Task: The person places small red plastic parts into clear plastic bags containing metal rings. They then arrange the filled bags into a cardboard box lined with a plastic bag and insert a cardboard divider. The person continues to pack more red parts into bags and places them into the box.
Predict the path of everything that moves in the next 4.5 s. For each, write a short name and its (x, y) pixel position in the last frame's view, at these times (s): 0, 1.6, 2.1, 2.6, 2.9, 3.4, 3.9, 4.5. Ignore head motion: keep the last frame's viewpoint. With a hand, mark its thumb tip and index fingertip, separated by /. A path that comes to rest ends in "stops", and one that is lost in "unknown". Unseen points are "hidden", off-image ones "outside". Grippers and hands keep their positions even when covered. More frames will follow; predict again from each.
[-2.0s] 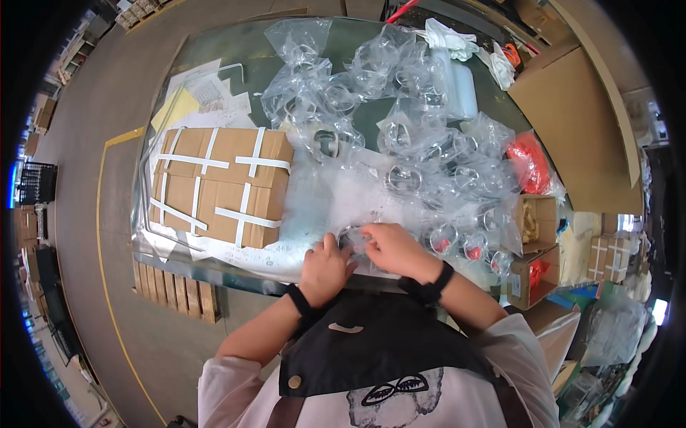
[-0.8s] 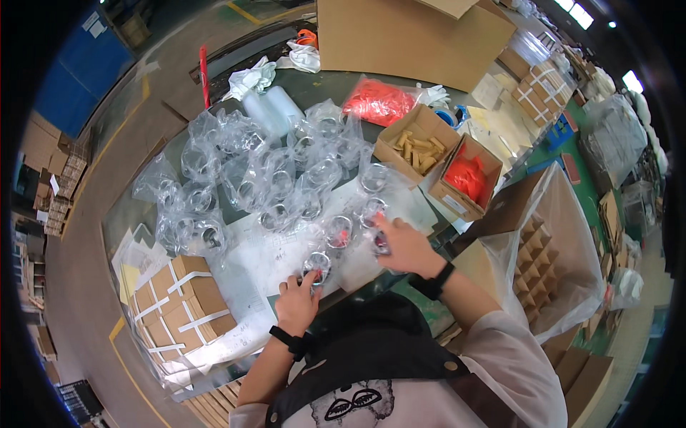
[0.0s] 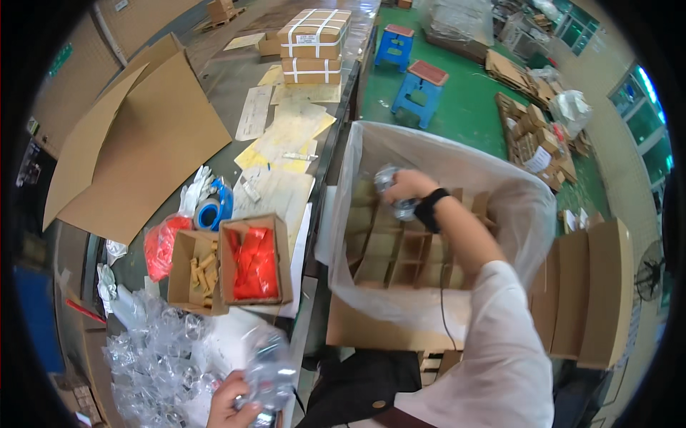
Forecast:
bagged metal ring: (266, 383) (356, 296) (352, 268) (350, 271) (349, 273) (346, 278) hidden hidden
bagged metal ring: (214, 382) (214, 382) (214, 382) (214, 382) (228, 363) (411, 184) (393, 195) hidden
bagged metal ring: (387, 180) (367, 185) (367, 185) (367, 185) (367, 185) (367, 185) hidden hidden
bagged metal ring: (404, 207) (363, 211) (363, 211) (363, 211) (363, 211) (363, 211) hidden hidden
bagged metal ring: (195, 326) (195, 326) (195, 326) (195, 326) (195, 326) (195, 326) (195, 326) (211, 344)
left hand: (258, 402)/(256, 389) (360, 292)/(344, 283) (376, 294)/(363, 273) (233, 398)/(225, 401) (225, 367)/(225, 364) (278, 364)/(273, 347) (228, 366)/(217, 365) (210, 366)/(209, 361)
right hand: (391, 200)/(397, 191) (369, 286)/(368, 288) (359, 280)/(366, 281) (386, 346)/(380, 359) (229, 367)/(227, 350) (408, 190)/(409, 187) (438, 170)/(427, 166) (207, 331)/(201, 320)

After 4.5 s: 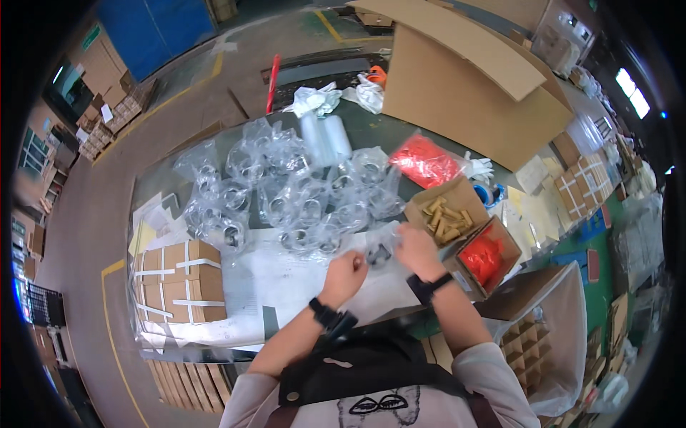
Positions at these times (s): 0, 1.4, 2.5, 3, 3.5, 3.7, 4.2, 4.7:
bagged metal ring: (378, 253) (341, 301) stops
bagged metal ring: (352, 217) (378, 269) (380, 258) stops
bagged metal ring: (300, 238) (300, 246) (291, 295) stops
bagged metal ring: (275, 205) (275, 205) (275, 205) (273, 209) (279, 238) (279, 234) (281, 238) (282, 242)
bagged metal ring: (310, 210) (310, 210) (310, 210) (306, 213) (318, 256) (318, 262) (314, 252) (314, 252)
left hand: (361, 264)/(360, 259) (311, 249)/(304, 237) (276, 280)/(271, 274) (282, 229)/(278, 224) (285, 248)/(275, 255) (311, 249)/(290, 257) (292, 244)/(285, 243) (363, 339)/(376, 322)
right hand: (396, 245)/(400, 234) (395, 253)/(388, 247) (323, 283)/(324, 286) (317, 226)/(317, 227) (335, 260)/(338, 261) (333, 270)/(318, 270) (346, 274)/(324, 258) (480, 271)/(477, 252)

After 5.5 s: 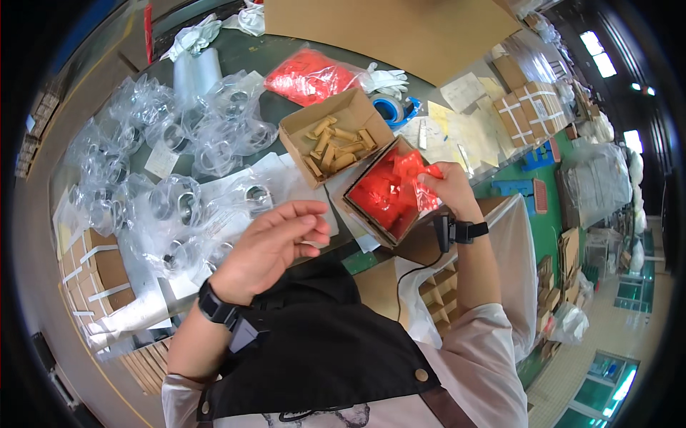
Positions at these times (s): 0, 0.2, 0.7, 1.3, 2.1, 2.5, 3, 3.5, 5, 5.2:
bunch of red plastic packets: (420, 182) (412, 180) (401, 189) (241, 259) (185, 304) (190, 292) (158, 300) (150, 290) (151, 288) (136, 284)
red plastic packet: hidden hidden hidden hidden hidden hidden hidden (112, 202) (154, 204) (154, 204)
left hand: (305, 217)/(322, 210) (335, 224)/(349, 220) (327, 200)/(338, 192) (222, 245)/(235, 225) (173, 304)/(183, 277) (185, 279)/(201, 272) (150, 295)/(162, 279) (149, 288)/(155, 278) (154, 289)/(152, 284) (141, 279)/(147, 271)
right hand: (419, 179)/(422, 179) (415, 174)/(417, 177) (411, 181)/(403, 181) (254, 277)/(269, 226) (267, 190)/(276, 187) (195, 274)/(198, 268) (189, 207)/(178, 208) (118, 205)/(121, 201) (176, 255)/(177, 253) (142, 286)/(141, 273)

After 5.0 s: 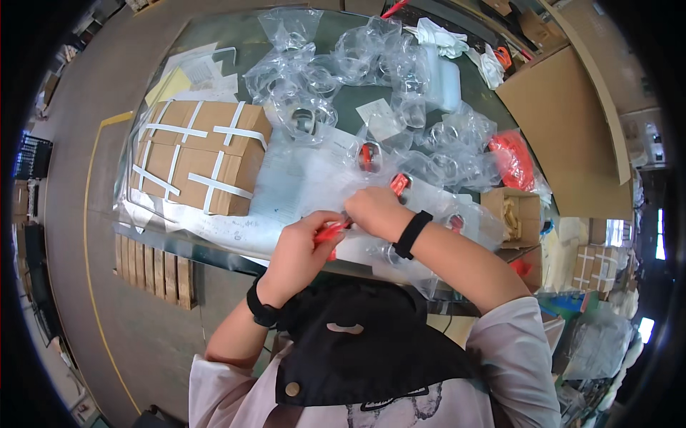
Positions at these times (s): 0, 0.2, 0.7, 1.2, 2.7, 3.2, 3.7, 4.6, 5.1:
bagged metal ring: (444, 167) (444, 167) (444, 167) (444, 167) (444, 167) (443, 184) (443, 185) (443, 185) hidden
bunch of red plastic packets: (329, 235) (332, 225) (397, 274) (382, 272) (256, 173) (369, 183) (451, 196) (452, 202) (478, 170)
red plastic packet: hidden hidden (420, 245) (395, 247) (407, 252) stops
left hand: (335, 239)/(333, 232) (356, 228)/(352, 221) (385, 274)/(396, 262) (372, 273)/(382, 260) (276, 174)/(290, 190) (428, 182)/(430, 179) (465, 206)/(458, 206) (461, 209)/(463, 216) (486, 178)/(474, 172)
right hand: (357, 218)/(357, 216) (354, 236)/(351, 219) (430, 262)/(428, 259) (412, 251)/(414, 250) (532, 179)/(534, 176) (455, 211)/(456, 207) (491, 204)/(486, 199) (475, 194)/(474, 199) (542, 163)/(535, 165)

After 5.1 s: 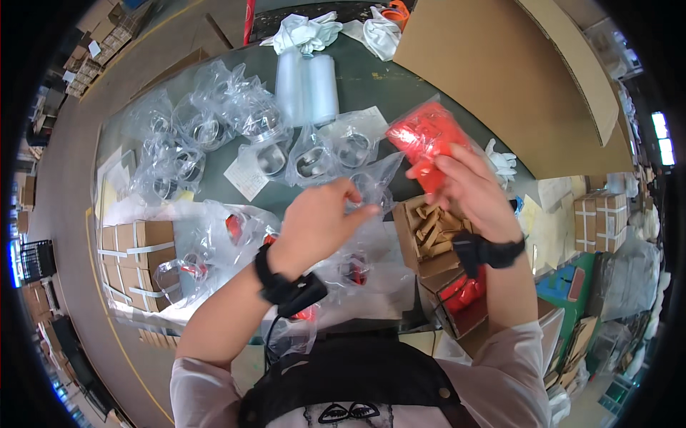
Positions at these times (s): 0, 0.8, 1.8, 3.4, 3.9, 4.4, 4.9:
bagged metal ring: (354, 149) (354, 149) (354, 149) (356, 146) (347, 138) (373, 132) (373, 132)
bunch of red plastic packets: (352, 201) (343, 185) (362, 184) (327, 152) (335, 157) (344, 162) (353, 167)
red plastic packet: (428, 174) (373, 214) hidden (369, 189) stops
left hand: (363, 210)/(351, 202) (363, 193)/(348, 194) (360, 180)/(346, 191) (339, 147)/(337, 145) (322, 140)/(320, 135) (370, 135)/(376, 139) (355, 147)/(367, 149)
right hand: (442, 159)/(432, 165) (380, 214)/(378, 210) (376, 195)/(381, 196) (371, 127)/(373, 130) (363, 148)/(363, 150) (415, 163)/(414, 157) (396, 136)/(398, 129)

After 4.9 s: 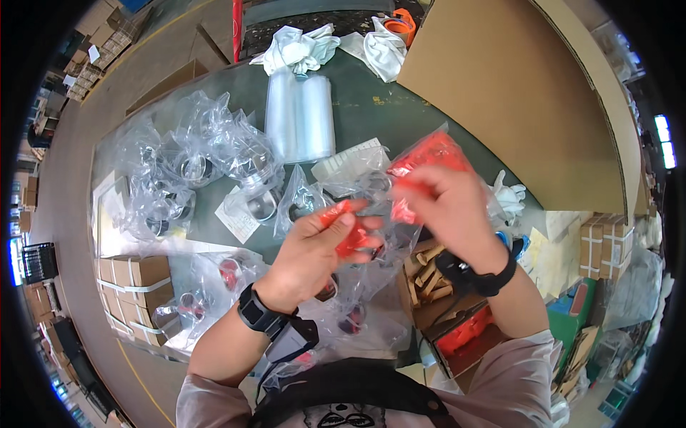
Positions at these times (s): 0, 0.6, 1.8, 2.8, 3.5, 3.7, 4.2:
bunch of red plastic packets: (348, 228) (360, 213) (270, 238) hidden hidden hidden hidden
red plastic packet: (405, 205) (371, 200) (372, 185) stops
left hand: (350, 208)/(365, 203) (351, 230)/(353, 227) (273, 215)/(264, 203) (292, 361)/(291, 344) (279, 359)/(279, 352) (282, 366)/(284, 355) (287, 362)/(280, 333)
right hand: (398, 198)/(401, 187) (382, 197)/(376, 193) (295, 220)/(291, 218) (326, 366)/(319, 351) (332, 380)/(325, 374) (311, 358)/(305, 350) (306, 355)/(304, 347)

